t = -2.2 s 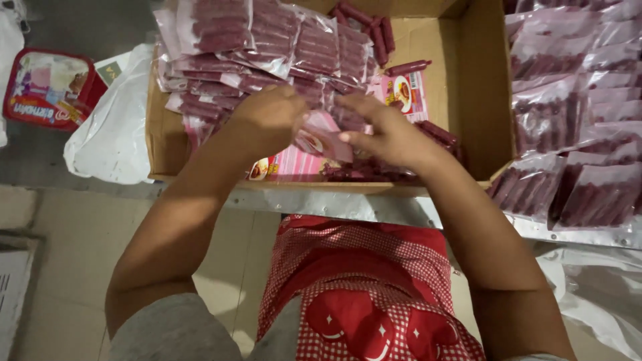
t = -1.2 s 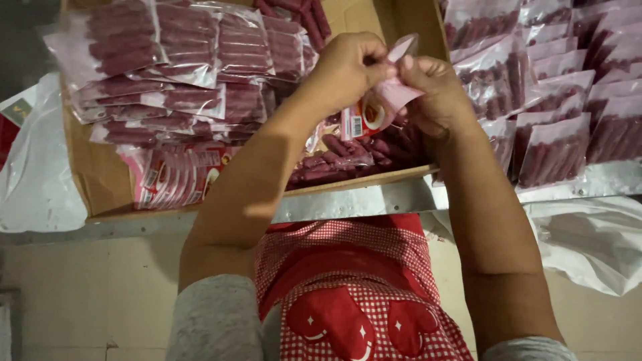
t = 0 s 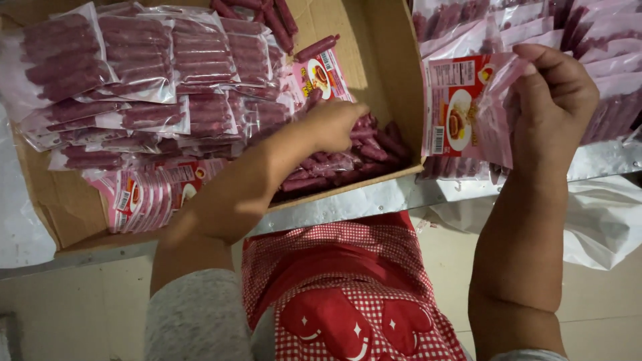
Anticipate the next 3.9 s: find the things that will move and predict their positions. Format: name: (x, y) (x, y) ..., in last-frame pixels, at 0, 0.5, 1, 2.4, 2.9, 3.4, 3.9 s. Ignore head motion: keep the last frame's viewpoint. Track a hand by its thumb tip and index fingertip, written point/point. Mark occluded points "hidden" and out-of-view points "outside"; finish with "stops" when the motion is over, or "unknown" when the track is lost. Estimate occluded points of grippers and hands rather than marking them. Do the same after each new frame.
pink printed plastic pouch: (469, 108) (427, 84) (367, 100) (355, 89) (356, 91) (346, 94) (337, 31)
handful of red sausages: (359, 130) (334, 74) (331, 121) (357, 88) (356, 94) (347, 104) (334, 55)
single red sausage: hidden hidden hidden (316, 91) (339, 71) (333, 47) (325, 12)
left hand: (341, 136)/(367, 110) (342, 108)/(345, 61) (350, 141)/(355, 108) (312, 109)/(308, 87) (335, 75)/(329, 68) (354, 90)/(360, 58) (340, 35)/outside
right hand: (522, 60)/(519, 51) (455, 46)/(449, 36) (354, 69)/(350, 53) (375, 56)/(365, 64) (376, 58)/(369, 64) (382, 65)/(387, 41) (366, 54)/(337, 32)

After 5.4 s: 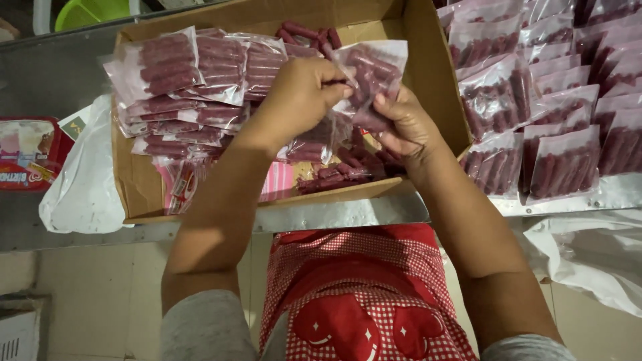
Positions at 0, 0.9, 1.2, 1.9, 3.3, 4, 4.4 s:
pink printed plastic pouch: (369, 85) (389, 70) (380, 77) (383, 72) (313, 120) (305, 121) (305, 121)
pink printed plastic pouch: (358, 95) (358, 95) (358, 95) (358, 95) (375, 61) (340, 100) (345, 106)
handful of red sausages: (369, 95) (384, 82) (378, 87) (379, 85) (318, 123) hidden hidden
single red sausage: (373, 64) (398, 46) (391, 54) (391, 56) hidden hidden hidden
left hand: (351, 90)/(355, 89) (340, 47)/(347, 57) (355, 51)/(351, 60) (366, 62)/(344, 47) (314, 92)/(317, 72) (332, 94)/(325, 105) (329, 101)/(336, 102)
right hand: (372, 101)/(362, 77) (404, 65)/(381, 41) (384, 84)/(381, 54) (386, 68)/(386, 59) (418, 72)/(409, 57) (360, 83)/(363, 42) (376, 86)/(363, 59)

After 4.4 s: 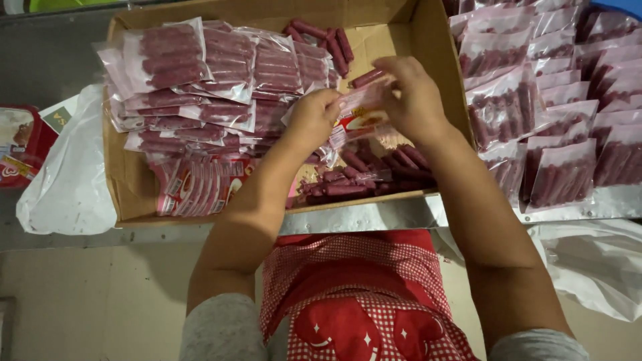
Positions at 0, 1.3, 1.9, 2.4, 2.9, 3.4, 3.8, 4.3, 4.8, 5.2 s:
pink printed plastic pouch: (361, 112) (391, 131) (394, 146) (391, 155) (392, 145) (393, 151) (399, 144) (399, 134) (392, 124) (414, 117)
left hand: (336, 105)/(343, 106) (392, 129)/(384, 111) (386, 121)/(372, 104) (392, 129)/(388, 125) (393, 124)/(390, 118) (403, 123)/(389, 134) (405, 124)/(394, 130) (400, 112)/(395, 118) (394, 114)/(398, 109) (390, 119)/(401, 98)
right hand: (386, 93)/(375, 64) (399, 124)/(395, 118) (395, 123)/(401, 130) (402, 116)/(413, 142) (398, 123)/(394, 120) (393, 130)/(410, 139) (405, 130)/(414, 131) (421, 114)/(428, 116) (404, 102)/(409, 90) (457, 100)/(442, 90)

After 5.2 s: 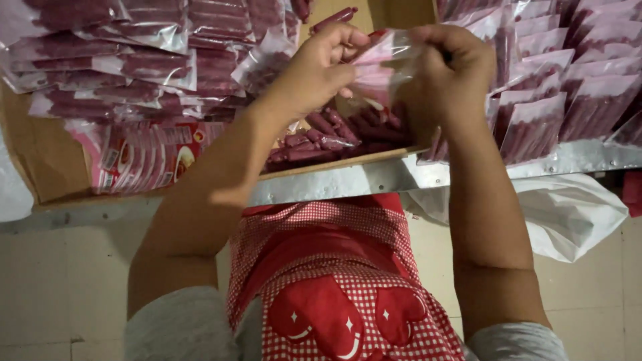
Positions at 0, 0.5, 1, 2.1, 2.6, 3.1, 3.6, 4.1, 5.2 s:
pink printed plastic pouch: (383, 70) (461, 58) (447, 59) (419, 61) (374, 87) (342, 119) (374, 117) (354, 77) (354, 99)
handful of red sausages: (373, 125) (373, 125) (387, 125) (324, 65) (297, 75) (293, 75) (279, 72) (330, 128) (342, 99)
clear sausage casing scrap: hidden hidden hidden (339, 48) (329, 99) (330, 93) (376, 11) hidden hidden
left hand: (356, 73)/(369, 46) (371, 136)/(378, 133) (369, 132)/(376, 135) (331, 69)/(333, 53) (289, 75)/(306, 42) (292, 82)/(301, 45) (280, 72)/(294, 37) (334, 126)/(353, 107) (340, 93)/(337, 75)
right hand: (432, 48)/(416, 36) (511, 35)/(507, 26) (496, 37)/(496, 32) (460, 36)/(455, 30) (391, 63)/(384, 51) (355, 109)/(332, 98) (375, 101)/(371, 32) (368, 61)/(363, 46) (355, 64)/(347, 59)

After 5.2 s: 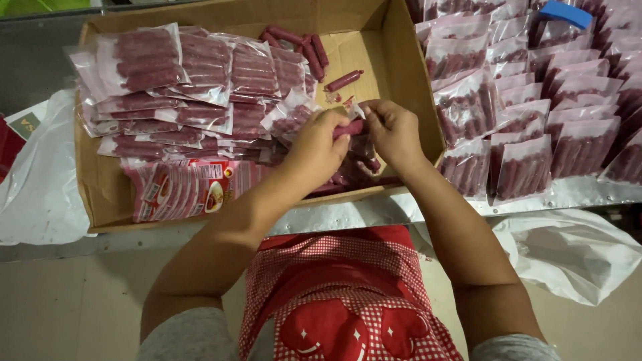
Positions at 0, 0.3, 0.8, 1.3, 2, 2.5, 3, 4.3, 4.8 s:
pink printed plastic pouch: (361, 140) (357, 127) (362, 109) (380, 90) (394, 96) (401, 97) (404, 99) (384, 87) (361, 80)
handful of red sausages: (351, 138) (356, 139) (362, 116) (351, 99) (354, 104) (355, 107) (358, 110) (361, 95) (330, 85)
left hand: (349, 136)/(347, 122) (352, 120)/(352, 117) (351, 116)/(361, 92) (318, 96)/(331, 66) (326, 100)/(360, 63) (312, 97)/(354, 64) (331, 81)/(325, 22) (362, 72)/(313, 36) (299, 43)/(296, 59)
right hand: (361, 113)/(355, 109) (368, 106)/(362, 98) (402, 93)/(398, 67) (351, 102)/(341, 87) (350, 113)/(349, 91) (359, 104)/(349, 80) (373, 87)/(351, 83) (399, 76)/(362, 67) (429, 71)/(391, 74)

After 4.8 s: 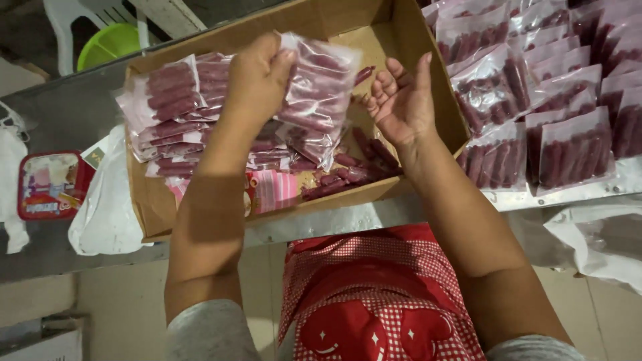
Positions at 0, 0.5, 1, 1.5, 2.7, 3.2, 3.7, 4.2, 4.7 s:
pink printed plastic pouch: (317, 85) (294, 121) (266, 116) stops
pink printed plastic pouch: hidden hidden hidden hidden (278, 171) (315, 139) (347, 102) (366, 103) (369, 110)
handful of red sausages: (319, 88) (301, 123) (290, 119) stops
left hand: (287, 52)/(284, 68) (279, 111)/(275, 96) (230, 144)/(235, 149) (240, 188)/(242, 168) (255, 157)/(250, 159) (304, 125)/(300, 124) (336, 79)/(330, 63) (360, 106)/(354, 95) (360, 102)/(357, 93)
right hand: (430, 55)/(391, 64) (419, 60)/(394, 71) (395, 62)/(384, 73) (386, 63)/(376, 72) (290, 166)/(281, 144) (326, 124)/(323, 120) (361, 93)/(370, 111) (365, 93)/(369, 88) (362, 96)/(362, 91)

